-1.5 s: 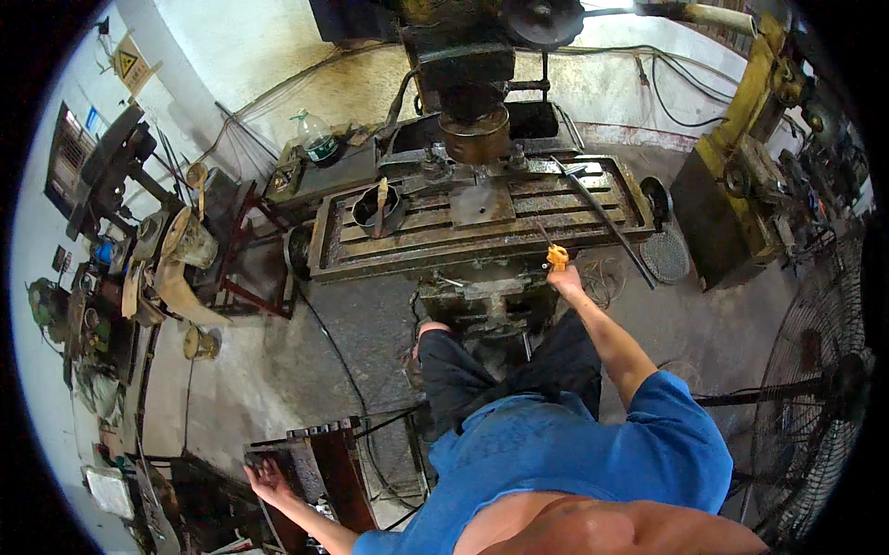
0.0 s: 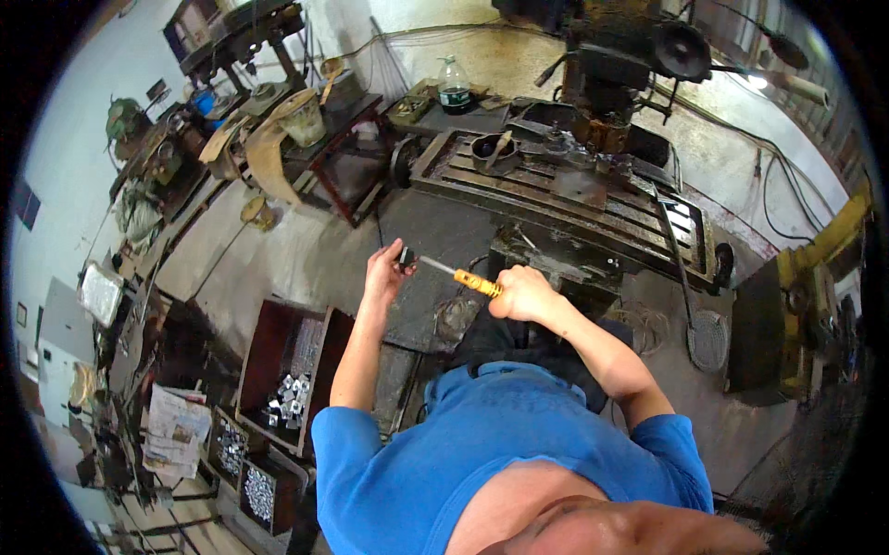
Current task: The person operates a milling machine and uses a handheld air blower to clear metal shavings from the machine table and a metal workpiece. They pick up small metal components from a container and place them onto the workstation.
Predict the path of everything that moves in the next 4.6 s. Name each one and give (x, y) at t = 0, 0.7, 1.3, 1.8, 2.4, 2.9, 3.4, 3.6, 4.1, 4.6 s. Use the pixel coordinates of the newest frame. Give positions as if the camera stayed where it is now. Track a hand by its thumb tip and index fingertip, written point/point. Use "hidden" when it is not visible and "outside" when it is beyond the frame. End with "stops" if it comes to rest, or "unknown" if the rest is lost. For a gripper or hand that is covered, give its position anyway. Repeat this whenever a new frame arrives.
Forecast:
yellow air blow gun: (475, 282) (611, 225) (632, 249) (619, 262) stops
milling machine feed lever: (785, 83) (785, 83) (785, 83) (785, 83) (771, 115) (750, 142) stops
wooden-handled brush: (496, 151) (496, 151) (496, 151) (496, 151) (496, 151) (496, 151) (496, 151) (499, 144) (487, 146) (566, 164)
small metal workpiece: (406, 257) (493, 216) (574, 185) (586, 174) (585, 171) (578, 170) hidden hidden hidden hidden
left hand: (397, 243)/(401, 249) (490, 212)/(489, 215) (567, 189)/(570, 179) (582, 180)/(580, 174) (581, 176)/(572, 170) (578, 178)/(567, 172) (552, 168)/(551, 152) (508, 156)/(499, 137) (478, 151)/(477, 148) (559, 158)/(560, 157)
right hand: (502, 312)/(506, 301) (615, 253)/(622, 250) (634, 267)/(630, 261) (644, 286)/(644, 276) (822, 171)/(813, 146) (776, 212)/(778, 209) (772, 210)/(778, 207) (776, 213)/(782, 205) (781, 204)/(785, 196) (777, 203)/(778, 204)

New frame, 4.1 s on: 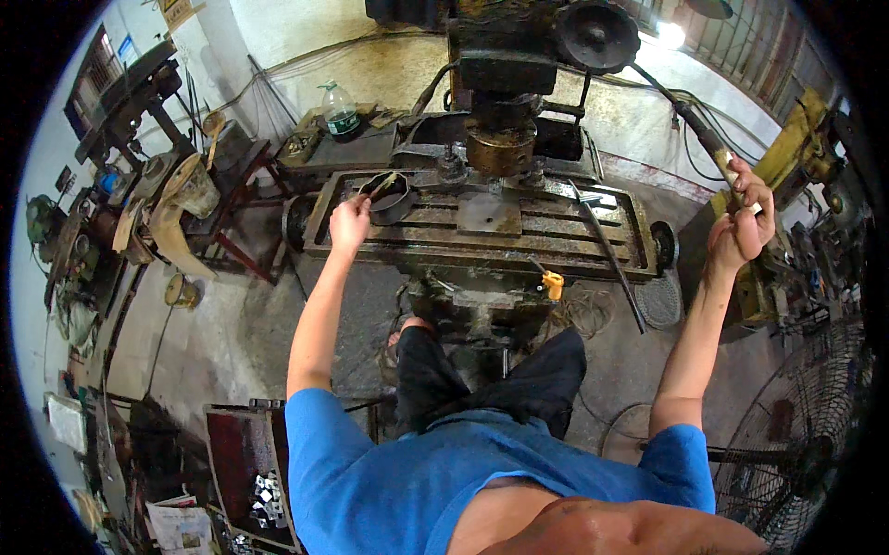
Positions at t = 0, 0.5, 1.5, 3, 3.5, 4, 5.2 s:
yellow air blow gun: (551, 283) (551, 283) (551, 283) (551, 283) (551, 283) (551, 283) (528, 226)
milling machine feed lever: (711, 143) (705, 147) (686, 165) (761, 154) hidden hidden (741, 34)
wooden-handled brush: (379, 189) (472, 185) (487, 203) (488, 187) (469, 189) (386, 175) (391, 192)
left hand: (369, 200)/(368, 196) (462, 183)/(463, 180) (470, 210)/(471, 206) (473, 198)/(473, 194) (457, 197)/(456, 193) (381, 194)/(378, 185) (228, 358)/(226, 356)
right hand: (740, 210)/(745, 199) (737, 213)/(736, 210) (708, 236)/(706, 232) (784, 139)/(766, 154) unknown

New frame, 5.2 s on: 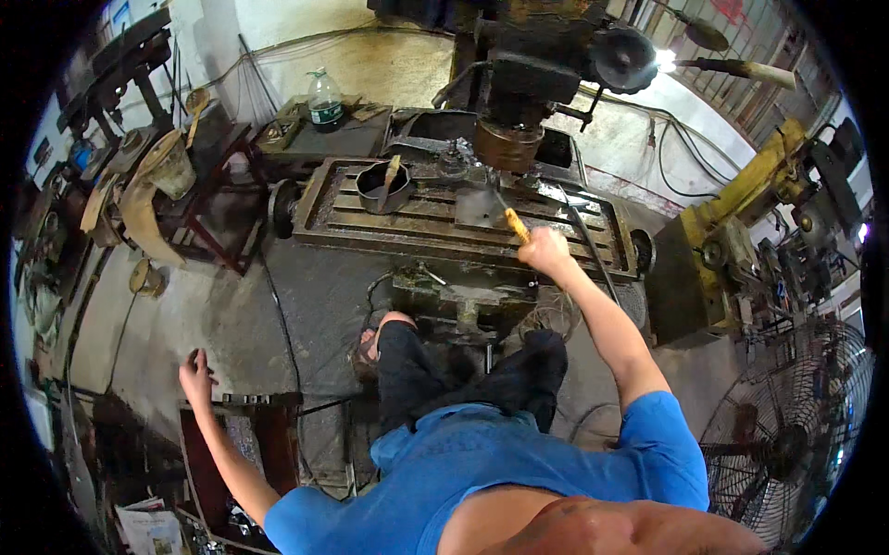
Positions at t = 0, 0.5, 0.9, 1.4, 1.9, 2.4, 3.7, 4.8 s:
yellow air blow gun: (515, 225) (538, 239) (531, 270) (521, 288) (357, 383) (366, 365) (549, 257) (538, 279)
small metal workpiece: hidden hidden hidden hidden (215, 406) (278, 347) (481, 202) (476, 185)
left hand: (201, 355)/(198, 353) (216, 497)/(205, 488) (240, 486)/(232, 488) (240, 476)/(237, 475) (206, 410)/(206, 405) (263, 341)/(267, 351) (471, 213)/(473, 199) (477, 194)/(468, 182)
right hand: (525, 249)/(533, 246) (554, 257)/(561, 250) (553, 293)/(555, 283) (545, 311)/(539, 298) (396, 389)/(390, 371) (405, 380)/(402, 365) (552, 280)/(543, 272) (795, 128)/(785, 90)

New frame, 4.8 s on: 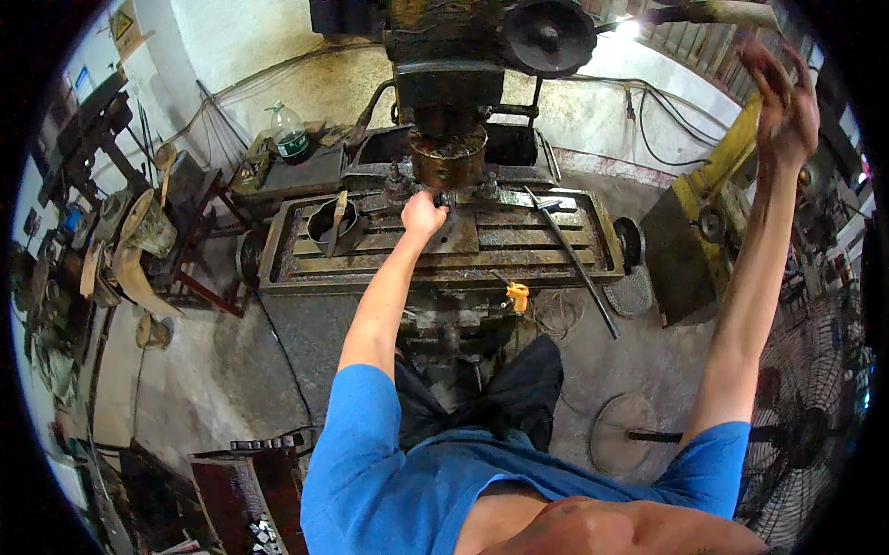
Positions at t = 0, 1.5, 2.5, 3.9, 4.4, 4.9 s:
yellow air blow gun: (517, 294) (517, 294) (517, 294) (517, 294) (517, 294) (555, 278)
milling machine feed lever: (708, 12) (667, 152) (663, 152) (752, 78) hidden hidden
small metal workpiece: hidden hidden hidden (184, 357) (191, 381) (205, 391)
left hand: (444, 211)/(434, 199) (322, 302)/(316, 284) (252, 521)/(245, 522) (183, 362)/(178, 357) (195, 381)/(184, 374) (197, 387)/(195, 385)
right hand: (794, 86)/(772, 38) (699, 225)/(694, 206) (699, 213)/(693, 189) (776, 77)/(776, 61) (540, 311)/(540, 307) (531, 307)/(529, 283)

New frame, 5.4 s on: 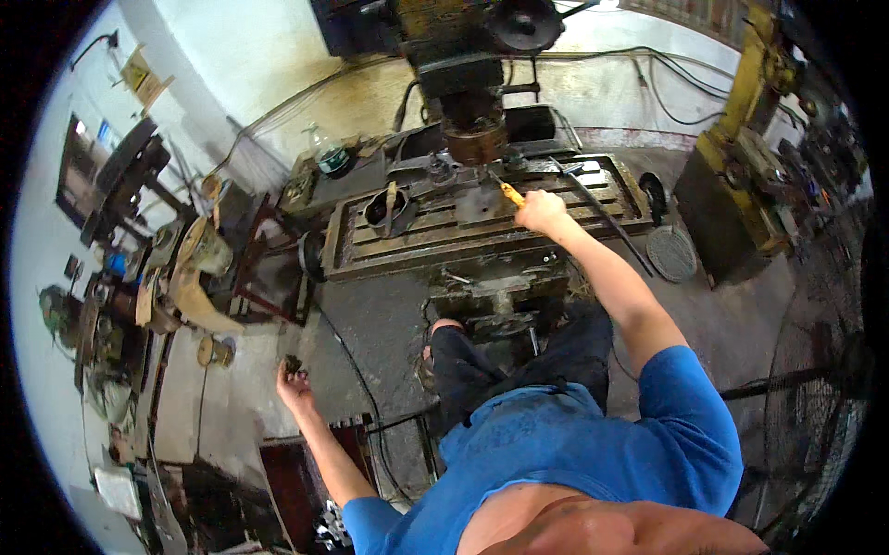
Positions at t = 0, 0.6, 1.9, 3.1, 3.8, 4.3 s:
yellow air blow gun: (513, 196) (425, 369) (527, 213) (560, 253) stops
milling machine feed lever: hidden hidden hidden hidden (653, 61) (648, 84)
small metal workpiece: (292, 365) (359, 362) (409, 268) (491, 188) (484, 183) (480, 185)
left hand: (283, 365)/(287, 361) (351, 360)/(354, 360) (424, 273)/(411, 275) (492, 193)/(488, 185) (488, 190)/(473, 192) (483, 190)/(468, 196)
right hand: (524, 218)/(531, 214) (463, 370)/(462, 359) (540, 234)/(546, 227) (587, 270)/(584, 257) (727, 101)/(710, 81) (698, 126)/(695, 120)

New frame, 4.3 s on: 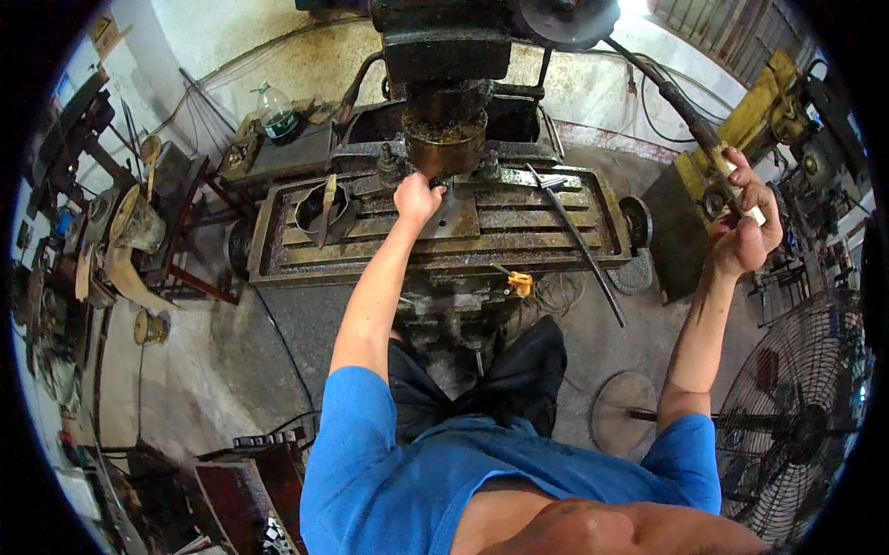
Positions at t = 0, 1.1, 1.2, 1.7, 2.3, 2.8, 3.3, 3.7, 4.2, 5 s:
milling machine feed lever: (702, 132) (703, 128) (704, 129) (708, 131) (700, 141) (703, 139) (690, 150) (681, 152) (671, 148) (707, 113)
wooden-handled brush: (326, 207) (325, 200) (321, 205) (306, 228) (292, 245) (422, 189) (406, 198) (328, 200) (322, 214) (322, 214)
left hand: (442, 189)/(423, 194) (321, 223)/(316, 212) (314, 220)/(312, 214) (286, 244)/(288, 237) (274, 257)/(277, 259) (407, 190)/(405, 189) (381, 209)/(380, 206) (326, 228)/(318, 214) (243, 310)/(229, 302) (274, 504)/(262, 508)
right hand: (747, 210)/(743, 198) (742, 209)/(740, 197) (744, 206)/(742, 193) (743, 206)/(741, 191) (732, 212)/(733, 203) (735, 218)/(736, 213) (715, 231)/(717, 224) (708, 231)/(706, 229) (696, 219)/(693, 214) (755, 160)/(744, 136)

